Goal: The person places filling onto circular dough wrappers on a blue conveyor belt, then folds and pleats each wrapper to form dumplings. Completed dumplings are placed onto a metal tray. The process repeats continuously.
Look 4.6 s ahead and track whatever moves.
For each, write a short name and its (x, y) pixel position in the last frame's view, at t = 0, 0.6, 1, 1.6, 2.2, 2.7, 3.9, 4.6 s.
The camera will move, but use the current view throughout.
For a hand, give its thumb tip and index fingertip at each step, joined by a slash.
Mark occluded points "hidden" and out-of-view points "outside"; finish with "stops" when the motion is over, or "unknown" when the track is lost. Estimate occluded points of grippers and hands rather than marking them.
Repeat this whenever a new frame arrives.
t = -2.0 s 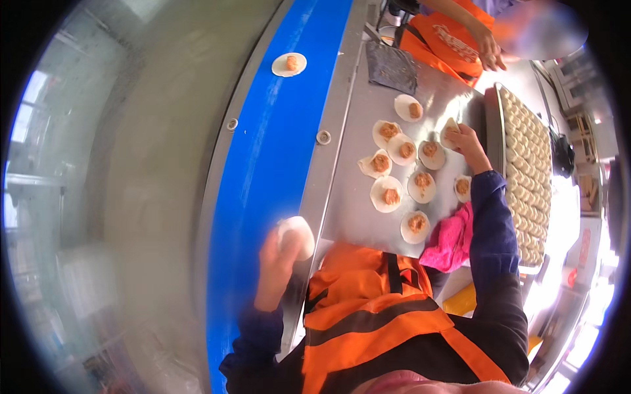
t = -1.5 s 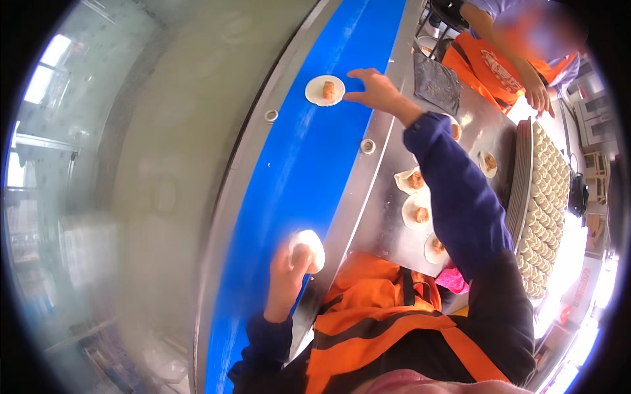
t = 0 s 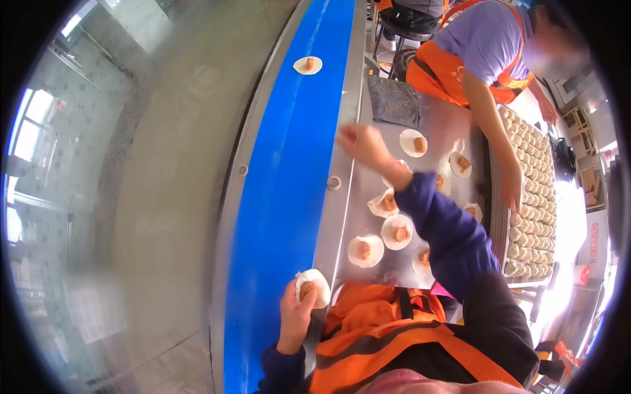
dough wrapper with filling: (313, 289) (297, 283) (296, 286) (349, 257) (398, 274) (417, 283) (418, 279) (421, 284)
dough wrapper with filling: (308, 65) (302, 97) (290, 116) (382, 144) stops
left hand: (313, 289)/(310, 278) (296, 283)/(294, 278) (293, 285)/(290, 278) (346, 260)/(346, 247) (401, 280)/(402, 257) (413, 282)/(415, 265) (417, 276)/(423, 261) (412, 276)/(424, 259)
right hand: (336, 141)/(341, 137) (298, 97)/(305, 90) (288, 115)/(295, 105) (378, 154)/(378, 148) (414, 274)/(416, 268) (432, 276)/(433, 271) (433, 279)/(435, 275) (428, 280)/(430, 277)

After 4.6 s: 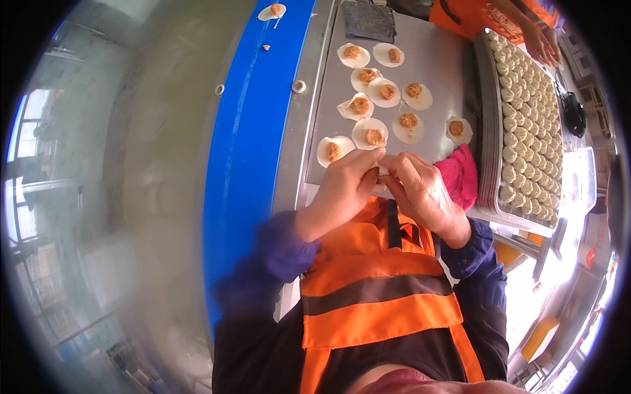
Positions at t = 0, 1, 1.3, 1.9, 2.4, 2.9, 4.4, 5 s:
dough wrapper with filling: (381, 177) (398, 184) (412, 194) (376, 216) (387, 225) (444, 201) (411, 227) (449, 188)
dough wrapper with filling: (272, 12) (272, 12) (272, 12) (241, 113) (275, 119) (455, 87) stops
dough wrapper with filling: hidden (280, 18) (280, 18) (280, 18) (280, 18) (280, 18) (255, 164) (423, 62)
left hand: (372, 170)/(383, 150) (277, 71)/(281, 64) (491, 105)/(494, 83) (238, 116)/(228, 103) (281, 127)/(272, 111) (445, 87)/(440, 70) (245, 171)/(240, 171) (419, 65)/(410, 49)
right hand: (389, 173)/(388, 167) (411, 192)/(417, 188) (434, 198)/(437, 194) (395, 212)/(398, 206) (407, 219)/(408, 213) (458, 199)/(461, 194) (428, 225)/(429, 218) (465, 185)/(465, 183)

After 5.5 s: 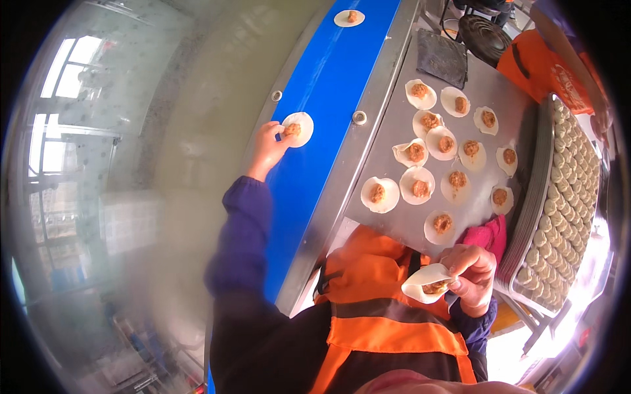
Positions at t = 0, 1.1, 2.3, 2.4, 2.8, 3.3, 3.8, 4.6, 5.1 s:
dough wrapper with filling: (429, 284) (461, 302) (423, 296) (432, 293) (441, 285) (467, 256) (417, 282) (465, 253) (441, 246)
dough wrapper with filling: (297, 129) (470, 199) stops
dough wrapper with filling: (349, 18) (349, 18) (294, 152) (294, 158) (357, 138) (494, 93) stops
dough wrapper with filling: hidden (401, 45) (401, 45) (401, 45) (401, 45) (401, 45) (300, 122) (509, 117) (516, 130)
dough wrapper with filling: hidden hidden (474, 11) (474, 11) (474, 11) (474, 11) (474, 11) (474, 11) (322, 73)
left hand: (291, 139)/(282, 133) (439, 149)/(436, 132) (281, 154)/(274, 147) (281, 158)/(275, 155) (337, 142)/(337, 119) (477, 90)/(468, 64) (300, 127)/(289, 114) (509, 139)/(508, 123) (317, 95)/(300, 86)
right hand: (449, 283)/(452, 275) (476, 305)/(478, 298) (438, 289)/(439, 288) (447, 287)/(449, 284) (455, 282)/(456, 274) (487, 252)/(482, 248) (438, 276)/(439, 268) (483, 251)/(480, 246) (461, 241)/(458, 235)

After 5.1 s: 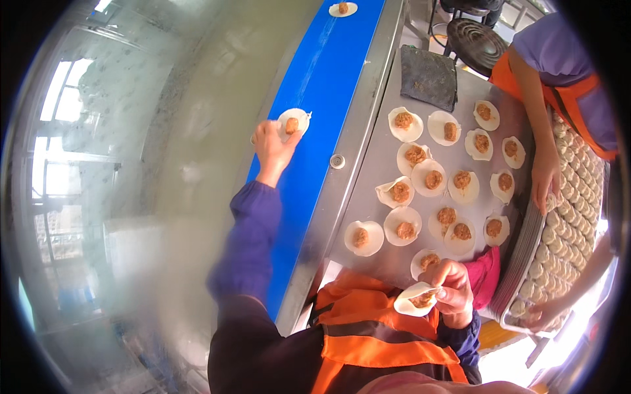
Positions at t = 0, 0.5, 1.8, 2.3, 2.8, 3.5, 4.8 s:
dough wrapper with filling: (417, 299) (375, 330) (407, 314) (378, 338) (420, 343) (403, 325) (423, 290)
dough wrapper with filling: (293, 123) (284, 161) (480, 173) stops
dough wrapper with filling: (343, 9) (343, 9) (307, 92) (293, 125) (461, 205) (476, 204) (476, 204)
dough wrapper with filling: hidden hidden (344, 28) (344, 28) (344, 28) (308, 94) (400, 178)
left hand: (300, 132)/(281, 124) (285, 155)/(279, 143) (309, 96)/(295, 94) (297, 123)/(291, 118) (466, 199)/(468, 182) (306, 96)/(295, 99) (409, 270)/(438, 267)
right hand: (439, 295)/(436, 287) (395, 325)/(397, 317) (431, 311)/(430, 304) (398, 335)/(398, 332) (439, 340)/(439, 334) (424, 323)/(425, 316) (439, 299)/(440, 295)

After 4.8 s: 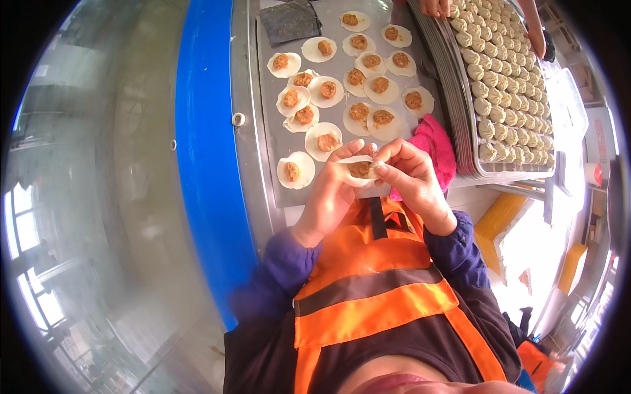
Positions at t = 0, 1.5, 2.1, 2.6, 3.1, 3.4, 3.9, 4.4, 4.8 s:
dough wrapper with filling: (359, 170) (367, 167) (359, 178) (356, 177) (356, 180) (358, 180) (363, 180) (383, 154) (452, 29)
left hand: (329, 157)/(364, 145) (348, 159)/(355, 151) (339, 147)/(366, 166) (332, 144)/(362, 170) (341, 149)/(362, 173) (342, 146)/(362, 172) (348, 146)/(365, 171) (360, 114)/(393, 130) (368, 102)/(393, 114)
right hand: (381, 169)/(379, 165) (379, 176)/(378, 170) (370, 178)/(371, 174) (369, 178)/(368, 174) (371, 184)/(369, 180) (372, 185)/(374, 181) (376, 185)/(375, 178) (394, 169)/(393, 136) (442, 34)/(446, 24)

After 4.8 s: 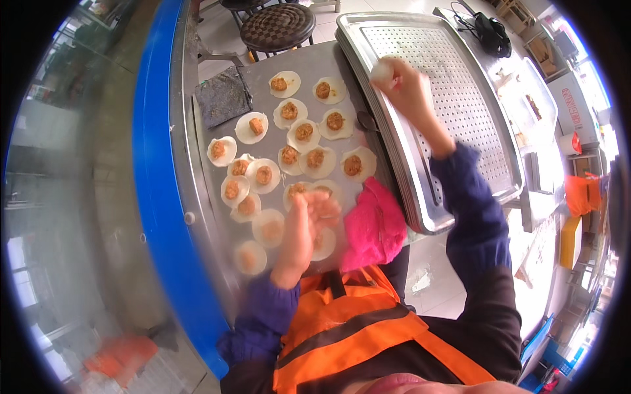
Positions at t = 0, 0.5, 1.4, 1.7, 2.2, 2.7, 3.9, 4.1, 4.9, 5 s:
dough wrapper with filling: (249, 258) (249, 258) (280, 281) (295, 283) (298, 286) (298, 286) (289, 277) stops
left hand: (292, 198)/(324, 198) (236, 270)/(228, 262) (283, 288)/(277, 266) (298, 284)/(291, 264) (299, 283)/(293, 270) (301, 283)/(294, 269) (285, 281)/(289, 262) (289, 274)/(290, 255) (288, 281)/(286, 261) (287, 280)/(285, 261)

